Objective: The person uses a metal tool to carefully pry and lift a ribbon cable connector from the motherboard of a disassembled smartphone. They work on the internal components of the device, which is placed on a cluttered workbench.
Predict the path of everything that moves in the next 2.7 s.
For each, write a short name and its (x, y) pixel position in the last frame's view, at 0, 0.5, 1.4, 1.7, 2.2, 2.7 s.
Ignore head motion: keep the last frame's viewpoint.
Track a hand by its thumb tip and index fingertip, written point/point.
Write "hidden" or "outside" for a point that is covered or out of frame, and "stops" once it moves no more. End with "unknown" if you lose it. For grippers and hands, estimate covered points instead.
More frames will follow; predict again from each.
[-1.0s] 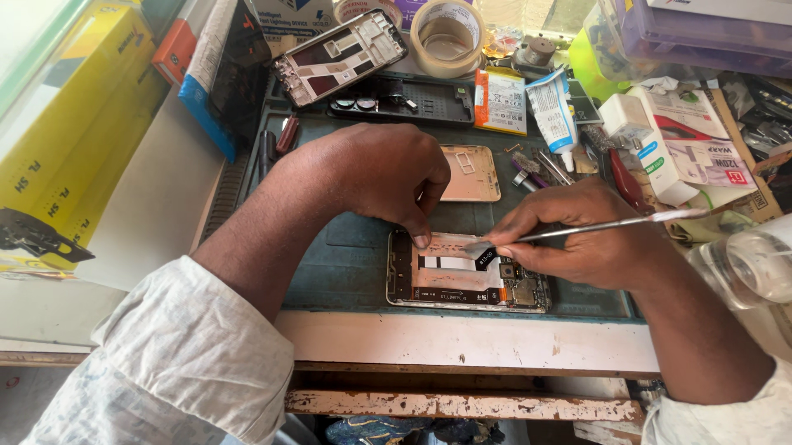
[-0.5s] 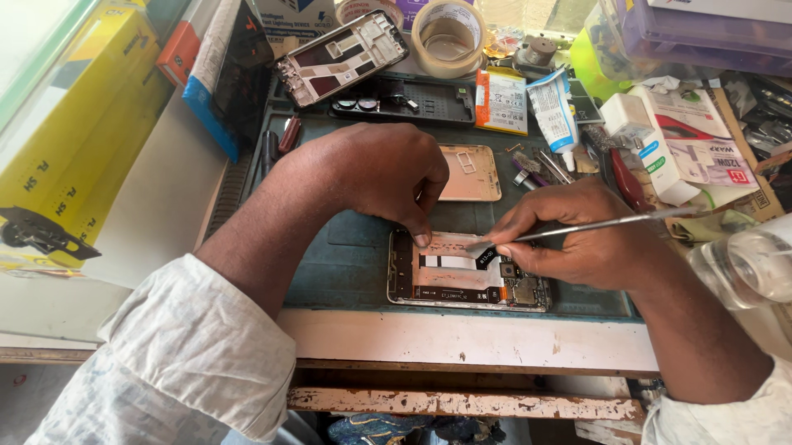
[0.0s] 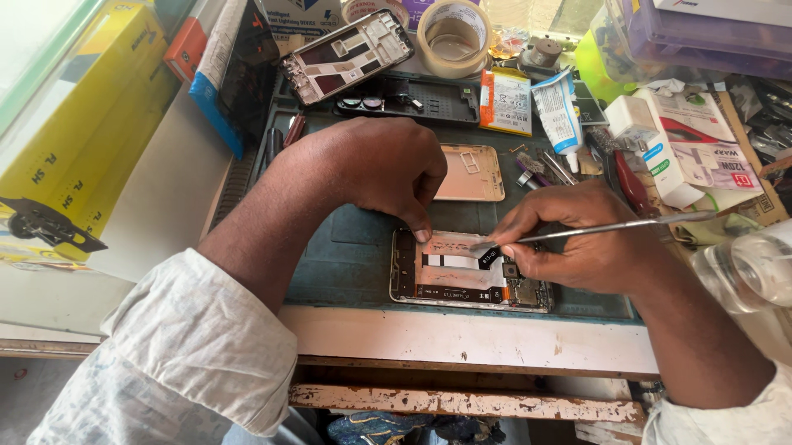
right hand: (507, 254)/(511, 242) (500, 249)/(496, 236) (498, 252)/(491, 238) (500, 251)/(492, 238) (509, 258)/(494, 243) (507, 256)/(487, 244)

